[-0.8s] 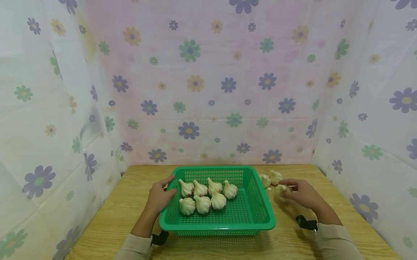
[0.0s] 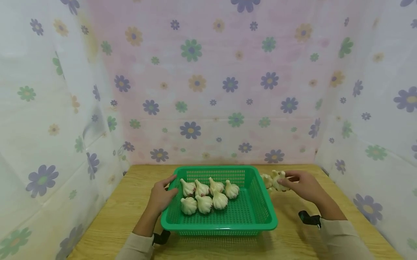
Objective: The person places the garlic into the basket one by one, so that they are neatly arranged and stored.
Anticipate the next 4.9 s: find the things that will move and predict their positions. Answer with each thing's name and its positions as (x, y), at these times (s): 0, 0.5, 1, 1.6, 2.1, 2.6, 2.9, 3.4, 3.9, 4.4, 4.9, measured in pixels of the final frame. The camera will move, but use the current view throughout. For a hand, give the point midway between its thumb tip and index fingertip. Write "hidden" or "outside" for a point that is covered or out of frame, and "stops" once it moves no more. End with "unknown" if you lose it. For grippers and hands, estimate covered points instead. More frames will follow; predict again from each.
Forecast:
white garlic bulb: (281, 183) (273, 177) (261, 174) (244, 178) (238, 187) (234, 195) (236, 199) (237, 202) stops
right hand: (285, 178) (275, 172) (263, 172) (246, 177) (243, 187) (237, 194) (237, 195) (238, 198) (238, 200) (240, 201) (239, 196)

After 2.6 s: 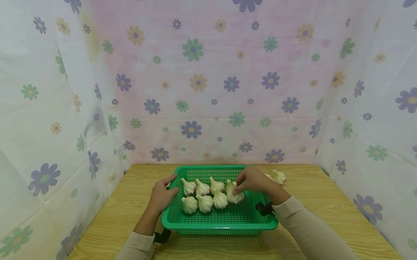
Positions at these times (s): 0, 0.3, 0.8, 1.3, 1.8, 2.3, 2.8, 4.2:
white garlic bulb: (235, 194) (236, 199) (237, 201) stops
right hand: (238, 194) (238, 195) (239, 198) (239, 200) (241, 200) (239, 196) (250, 181) (279, 185)

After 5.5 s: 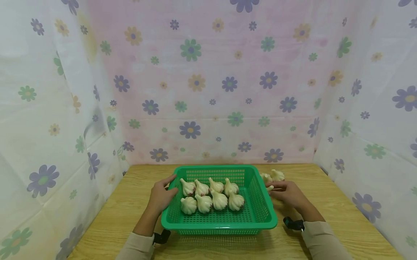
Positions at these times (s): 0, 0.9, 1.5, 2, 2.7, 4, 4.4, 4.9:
white garlic bulb: (270, 190) (277, 194) (277, 194) (279, 190) (278, 178) (249, 177) (238, 181) (228, 190)
right hand: (271, 190) (284, 189) (283, 191) (285, 186) (286, 175) (253, 175) (244, 181) (229, 189)

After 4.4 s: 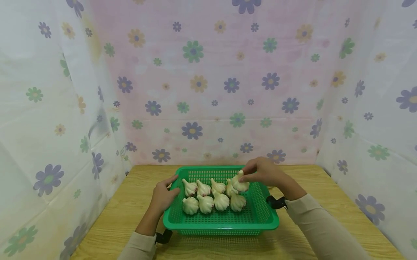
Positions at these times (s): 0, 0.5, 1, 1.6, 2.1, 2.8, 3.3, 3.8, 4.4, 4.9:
white garlic bulb: (240, 182) (230, 190) (217, 201) (203, 210) (196, 216) (192, 218) stops
right hand: (246, 182) (231, 190) (219, 198) (205, 207) (197, 215) (191, 218) (190, 218) (191, 218) (191, 217) (192, 213)

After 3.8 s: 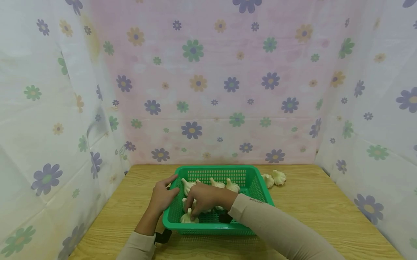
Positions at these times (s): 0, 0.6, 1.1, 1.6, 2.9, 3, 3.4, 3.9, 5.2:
right hand: (191, 218) (190, 217) (191, 213) (197, 209) (199, 203) (201, 200) (214, 185) (243, 168) (272, 174)

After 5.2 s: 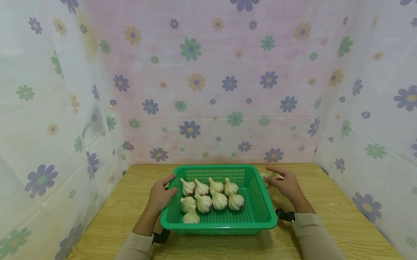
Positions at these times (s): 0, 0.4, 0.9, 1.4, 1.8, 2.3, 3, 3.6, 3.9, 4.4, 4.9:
white garlic bulb: (265, 178) (265, 179) (266, 178) (266, 177) (265, 178) (265, 173) (266, 165) (259, 163) (253, 165) (242, 170) (233, 179)
right hand: (270, 173) (268, 177) (269, 177) (268, 174) (266, 174) (270, 168) (271, 160) (264, 158) (258, 160) (246, 166) (237, 174)

